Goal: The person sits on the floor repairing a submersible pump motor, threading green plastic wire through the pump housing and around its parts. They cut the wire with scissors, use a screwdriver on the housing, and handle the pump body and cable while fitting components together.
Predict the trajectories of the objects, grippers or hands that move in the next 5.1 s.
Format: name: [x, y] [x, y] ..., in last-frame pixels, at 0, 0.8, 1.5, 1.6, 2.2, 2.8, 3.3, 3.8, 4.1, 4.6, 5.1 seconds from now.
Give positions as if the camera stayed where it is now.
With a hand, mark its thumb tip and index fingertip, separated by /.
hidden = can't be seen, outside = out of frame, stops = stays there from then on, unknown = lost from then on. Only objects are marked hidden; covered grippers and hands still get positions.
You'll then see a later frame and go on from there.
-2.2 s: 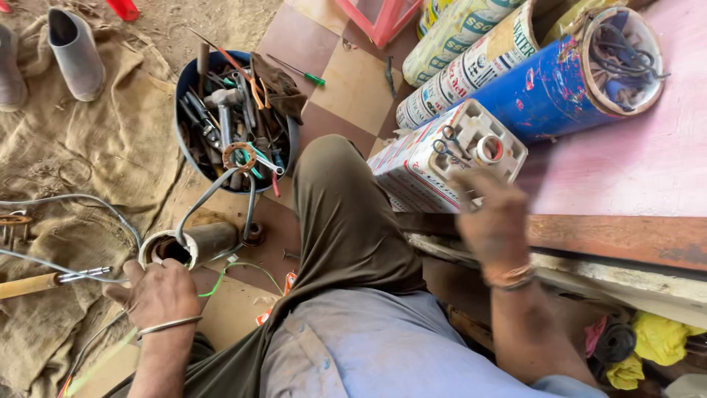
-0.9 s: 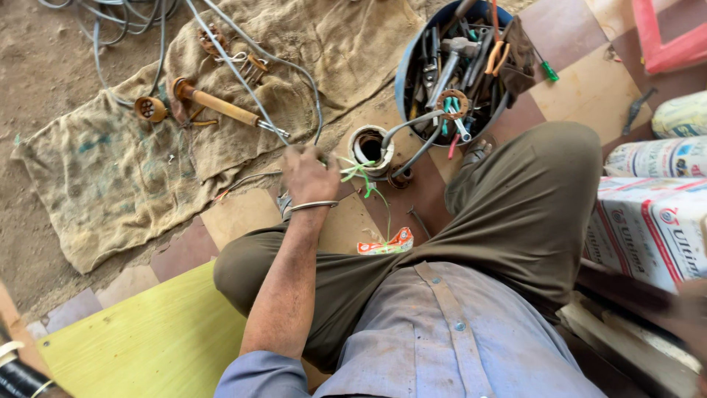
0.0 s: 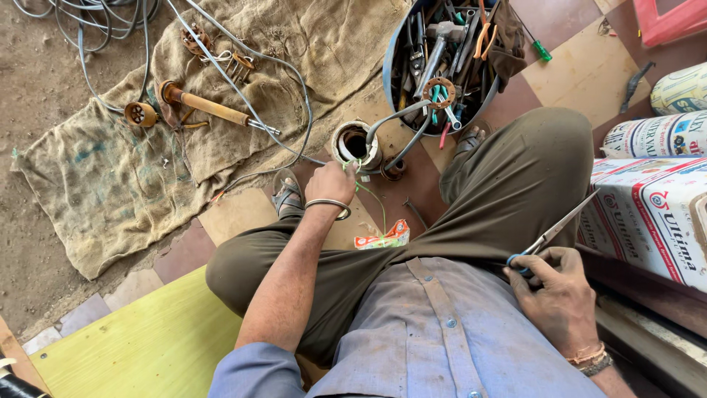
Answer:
blue-handled scissors: [544, 240] [499, 251] [520, 259] [520, 260] [516, 257] [439, 204] [380, 170] [366, 166] [357, 168] stops
green plastic wire strip: [356, 168] [376, 177] [384, 164] [383, 163] [381, 174] [338, 150] [347, 140] stops
left hand: [354, 164]/[340, 176] [350, 162]/[339, 170] [336, 147]/[338, 154] [339, 148]/[342, 154] [387, 157]/[395, 157] [340, 146]/[335, 149] [345, 127]/[344, 129] [342, 131]/[341, 131] [342, 132]/[341, 129] [344, 132]/[343, 131] [337, 131]/[339, 130]
right hand: [508, 275]/[517, 260] [529, 269]/[533, 254] [548, 288]/[558, 282] [544, 284]/[553, 279] [546, 280]/[554, 276] [449, 250]/[466, 246] [400, 202]/[425, 191] [387, 196]/[413, 183] [378, 192]/[408, 184] [365, 194]/[389, 195] [376, 193]/[405, 190]

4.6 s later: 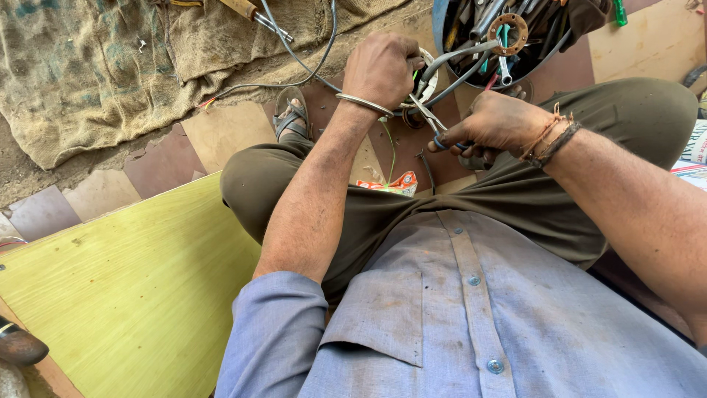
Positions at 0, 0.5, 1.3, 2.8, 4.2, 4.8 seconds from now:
blue-handled scissors: [431, 118] [433, 117] [426, 123] [416, 123] [400, 123] [395, 122]
green plastic wire strip: [415, 75] [413, 73] hidden [337, 120] [329, 125] [326, 131]
cylindrical metal pump motor housing: [423, 73] [423, 74] [423, 78] [424, 81] [420, 84] [419, 90]
left hand: [420, 59]/[418, 57] [409, 55]/[411, 55] [416, 60]/[409, 59] [419, 64]/[412, 62] [412, 70]/[405, 68] [411, 69]/[404, 69]
right hand: [435, 147]/[461, 154] [447, 148]/[481, 151] [430, 144]/[454, 149] [418, 133]/[443, 144] [407, 129]/[416, 139] [402, 125]/[414, 138]

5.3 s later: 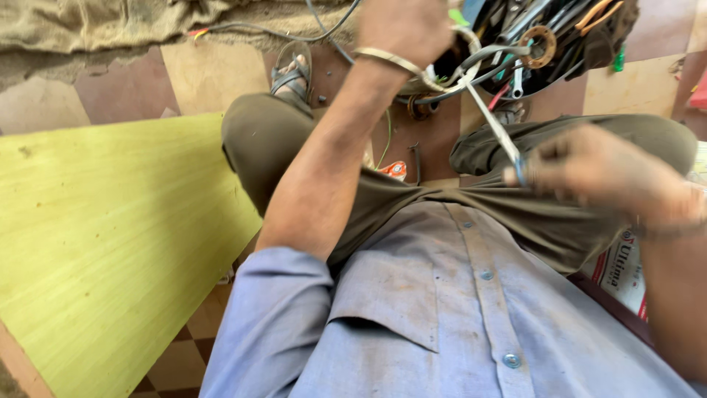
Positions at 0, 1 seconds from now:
blue-handled scissors: [499, 135] [599, 283]
green plastic wire strip: [455, 18] outside
left hand: [443, 7]/[437, 8] outside/[343, 20]
right hand: [518, 178]/[532, 190] [610, 239]/[615, 226]

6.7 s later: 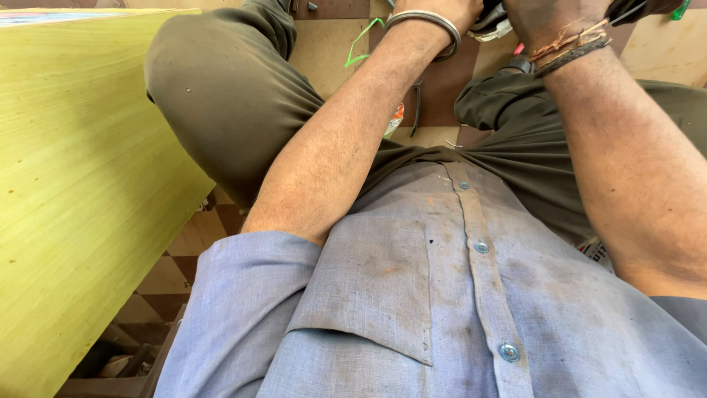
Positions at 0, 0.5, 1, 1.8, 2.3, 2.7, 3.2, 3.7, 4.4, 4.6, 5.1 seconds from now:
green plastic wire strip: hidden hidden [359, 45] outside outside outside outside outside outside outside [373, 7]
cylindrical metal pump motor housing: hidden hidden [499, 7] outside outside [452, 19] [461, 23] [470, 7] [477, 17] [468, 18] [463, 18]

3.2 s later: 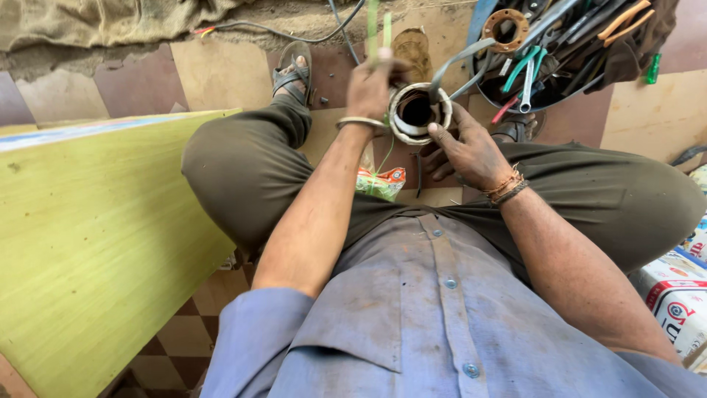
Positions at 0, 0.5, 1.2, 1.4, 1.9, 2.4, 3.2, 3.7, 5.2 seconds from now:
green plastic wire strip: [376, 39] [381, 52] [371, 53] [360, 61] [348, 113] [349, 139] [325, 77] stops
cylindrical metal pump motor housing: [420, 112] [424, 101] [426, 109] [421, 110] [419, 111] [423, 104] [424, 83] stops
grey flat cable with rusty flange ring: [456, 57] [446, 36] [412, 36] [408, 42] [388, 64] [396, 61] [398, 49] stops
left hand: [389, 43]/[411, 61] [396, 53]/[423, 65] [380, 53]/[426, 68] [381, 52]/[429, 71] [367, 88]/[406, 76] [357, 109]/[391, 106] [336, 96]/[313, 85] [348, 84]/[348, 60] [258, 261]/[249, 250]
right hand: [432, 130]/[432, 106] [444, 95]/[432, 64] [464, 62]/[457, 53] [453, 71]/[437, 60] [431, 51]/[412, 61] [440, 36]/[421, 52] [500, 81]/[501, 50] [489, 74]/[482, 44] unknown

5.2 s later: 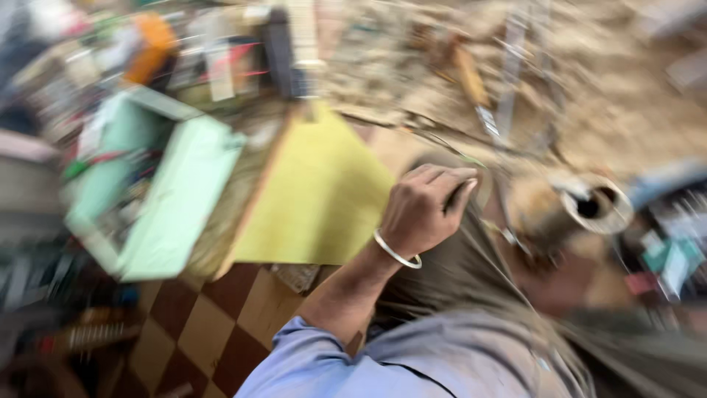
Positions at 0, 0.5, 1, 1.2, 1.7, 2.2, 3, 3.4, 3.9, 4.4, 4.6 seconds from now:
thin screwdriver-like tool with black and white taped handle: hidden [198, 52] [214, 45] [526, 175] [617, 238] outside [684, 168] [678, 163] [657, 173] [604, 191] [605, 193]
left hand: [467, 184]/[468, 173] [226, 94]/[211, 85] [233, 86]/[229, 90] [465, 199]/[471, 184] [607, 228]/[632, 209] [584, 129]/[583, 112] [597, 142]/[596, 129] [593, 148]/[594, 135] [590, 146]/[592, 131] [590, 153]/[591, 145] [593, 156]/[594, 146]

